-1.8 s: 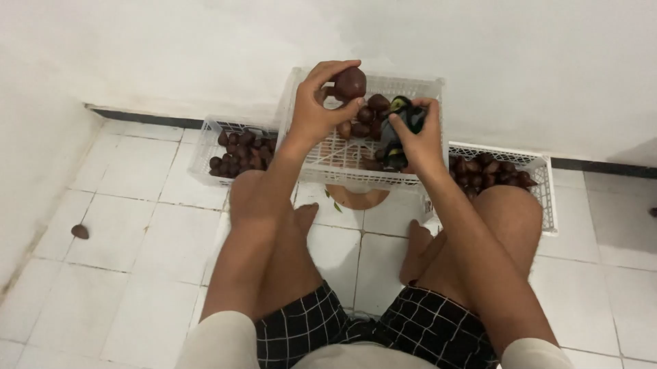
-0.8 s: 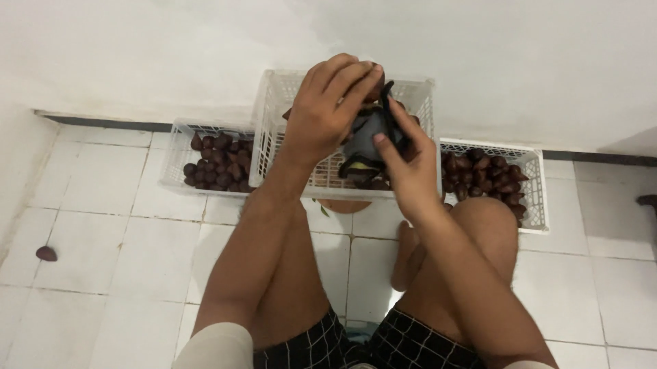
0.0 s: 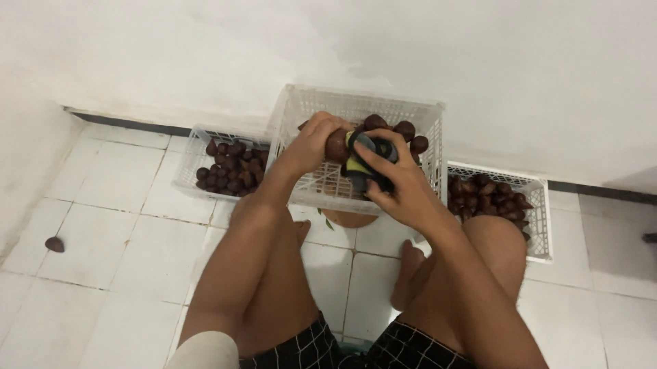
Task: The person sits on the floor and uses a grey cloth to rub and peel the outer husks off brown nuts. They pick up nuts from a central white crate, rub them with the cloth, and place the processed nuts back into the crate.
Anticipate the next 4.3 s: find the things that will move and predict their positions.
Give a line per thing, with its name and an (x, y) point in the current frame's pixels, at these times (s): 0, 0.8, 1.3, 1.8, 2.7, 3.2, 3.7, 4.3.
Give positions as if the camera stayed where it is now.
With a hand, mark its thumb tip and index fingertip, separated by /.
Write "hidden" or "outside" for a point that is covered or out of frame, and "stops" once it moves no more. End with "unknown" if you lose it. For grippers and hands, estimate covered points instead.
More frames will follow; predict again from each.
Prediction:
grey and yellow cloth: (371, 161) (369, 178) (377, 193) (392, 217) (397, 221) (401, 222) (395, 219) (396, 217)
round brown nut: (338, 146) (309, 140) (290, 137) (201, 139) (242, 169) (246, 186) hidden hidden
left hand: (335, 118)/(353, 138) (355, 121)/(346, 124) (291, 119)/(298, 136) (216, 133)/(207, 148) (257, 179)/(242, 171) (254, 195)/(247, 191) (239, 178)/(237, 167) (227, 199)/(239, 178)
right hand: (372, 181)/(350, 144) (377, 163)/(369, 129) (381, 212)/(360, 184) (395, 231)/(373, 203) (403, 237)/(378, 207) (407, 238)/(383, 208) (402, 232)/(377, 201) (402, 230)/(378, 202)

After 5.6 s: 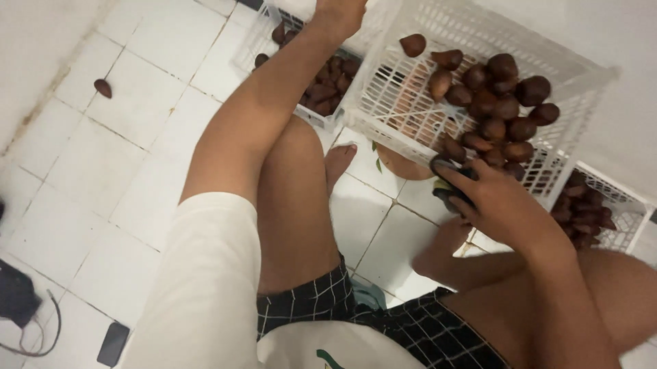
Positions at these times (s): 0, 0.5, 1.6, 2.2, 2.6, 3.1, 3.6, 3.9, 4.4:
grey and yellow cloth: (452, 184) (487, 172) (493, 177) (499, 182) (539, 127) (627, 115) (557, 88) (554, 82) (549, 85)
pointed brown nut: (413, 45) (413, 45) (418, 56) (425, 58) (506, 10) (613, 100) (532, 78) (538, 75) (518, 65)
left hand: (351, 26)/(355, 27) (401, 56)/(416, 31) (401, 77)/(404, 61) (405, 85)/(408, 67) (516, 20)/(495, 17) (629, 106)/(633, 82) (552, 69)/(552, 64) (556, 65)/(556, 57) (530, 58)/(540, 45)
right hand: (447, 196)/(435, 164) (487, 179)/(476, 138) (492, 187)/(482, 147) (496, 192)/(487, 150) (530, 138)/(572, 89) outside (570, 102)/(604, 86) (583, 91)/(572, 74) (579, 90)/(582, 64)

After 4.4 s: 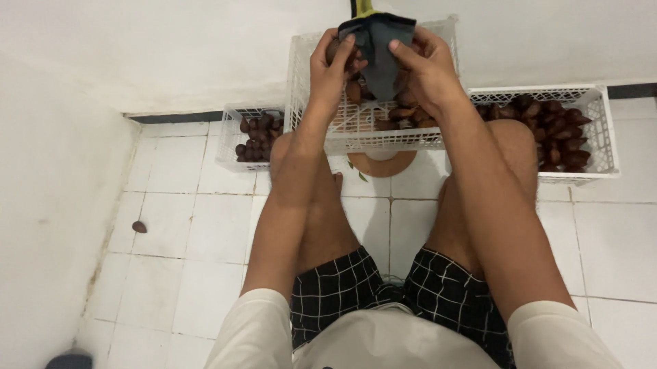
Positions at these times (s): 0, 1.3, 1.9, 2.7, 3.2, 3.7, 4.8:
grey and yellow cloth: (378, 51) (387, 70) (388, 97) (389, 89) (373, 65) (364, 79) (381, 82)
pointed brown nut: (337, 51) (345, 66) (352, 76) (344, 72) (316, 58) (316, 64) (325, 69)
left hand: (350, 44)/(354, 35) (365, 59)/(365, 59) (372, 72)/(381, 61) (365, 70)/(369, 64) (334, 45)/(341, 53) (331, 49)/(336, 68) (355, 70)/(349, 59)
right hand: (393, 43)/(391, 30) (406, 32)/(388, 37) (373, 75)/(361, 47) (389, 53)/(393, 28) (401, 39)/(413, 29) (391, 56)/(391, 45) (404, 34)/(401, 31)

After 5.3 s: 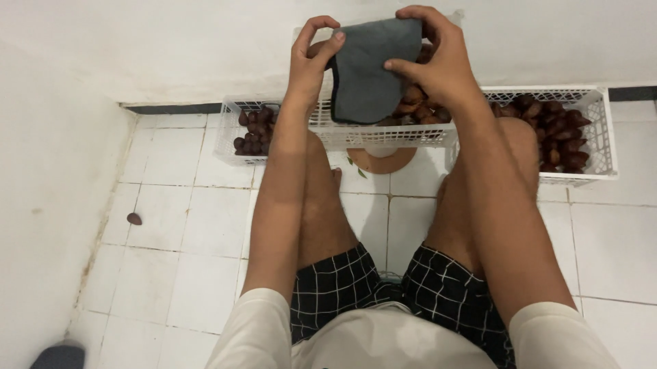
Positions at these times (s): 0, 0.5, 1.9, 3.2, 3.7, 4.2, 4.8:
grey and yellow cloth: (372, 68) (376, 68) (357, 57) (380, 37) (362, 39) (359, 49) (351, 49)
pointed brown nut: (319, 51) (327, 57) (304, 57) (296, 45) (332, 61) (327, 63) (327, 59)
left hand: (340, 39)/(338, 33) (360, 63)/(354, 39) (341, 54)/(331, 35) (322, 37)/(311, 23) (362, 56)/(361, 38) (358, 66)/(356, 44) (360, 56)/(347, 40)
right hand: (384, 59)/(396, 17) (405, 34)/(401, 21) (363, 83)/(374, 51) (364, 68)/(395, 28) (352, 67)/(375, 30) (375, 56)/(357, 38) (361, 77)/(356, 46)

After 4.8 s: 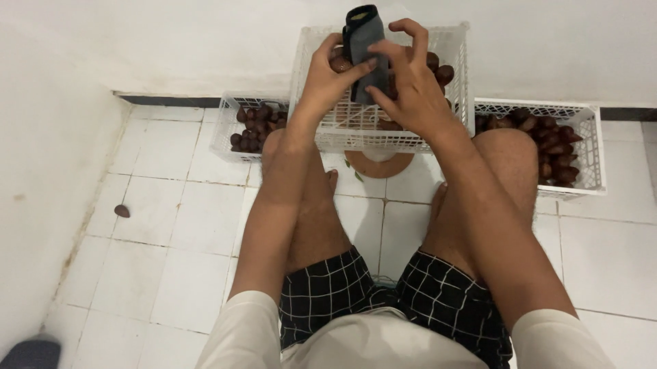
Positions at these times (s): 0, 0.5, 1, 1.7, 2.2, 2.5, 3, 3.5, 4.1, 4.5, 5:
grey and yellow cloth: (365, 53) (376, 64) (383, 69) (404, 38) (443, 21) (452, 21) (449, 18) (423, 41) (371, 110) (374, 122) (368, 124)
pointed brown nut: (340, 62) (340, 68) (340, 67) (360, 63) (396, 32) (412, 52) (421, 50) (359, 49) (286, 47) (173, 109) (174, 123)
left hand: (374, 61)/(361, 44) (370, 76)/(361, 36) (374, 58)/(349, 46) (394, 54)/(393, 29) (391, 27)/(406, 5) (414, 39)/(431, 36) (424, 49)/(439, 15) (406, 73)/(415, 5) (289, 48)/(296, 27) (189, 113)/(174, 89) (179, 114)/(188, 115)
right hand: (373, 82)/(373, 50) (364, 94)/(371, 42) (379, 74)/(394, 49) (405, 41)/(406, 14) (426, 25)/outside (440, 10)/(425, 10) outside/(440, 20) (405, 30)/(399, 24) (357, 104)/(363, 96) (362, 116)/(367, 114) (358, 119)/(362, 114)

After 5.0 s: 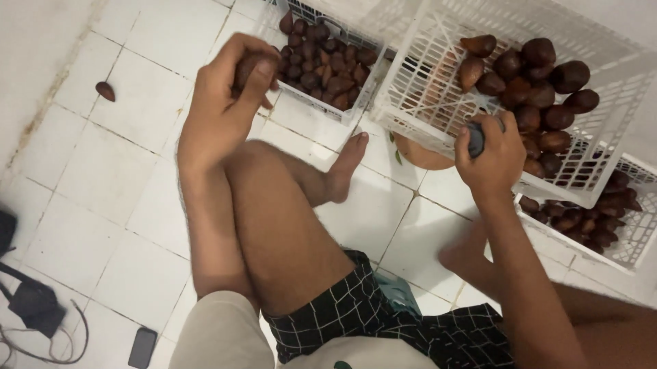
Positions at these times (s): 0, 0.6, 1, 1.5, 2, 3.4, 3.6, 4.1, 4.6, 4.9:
grey and yellow cloth: (475, 138) (478, 139) (474, 138) (470, 136) (467, 132) (466, 134) (468, 133) (475, 136) (652, 265) outside
pointed brown nut: (255, 72) (308, 95) (306, 81) hidden hidden hidden hidden hidden hidden hidden
oblong orange-brown nut: (470, 72) (470, 72) (470, 72) (470, 72) (470, 72) (470, 72) (485, 70) (550, 62) outside outside
left hand: (267, 62)/(276, 62) (301, 88)/(305, 87) (298, 85)/(300, 87) (269, 42)/(265, 38) outside (443, 89)/(461, 66) (447, 86)/(457, 64) (472, 74)/(474, 51) outside outside
right hand: (467, 128)/(473, 121) (470, 126)/(475, 119) (463, 126)/(472, 119) (461, 126)/(470, 118) (456, 124)/(468, 114) (458, 131)/(471, 114) (456, 133)/(469, 115) (470, 128)/(483, 112) (594, 205)/(640, 245) outside

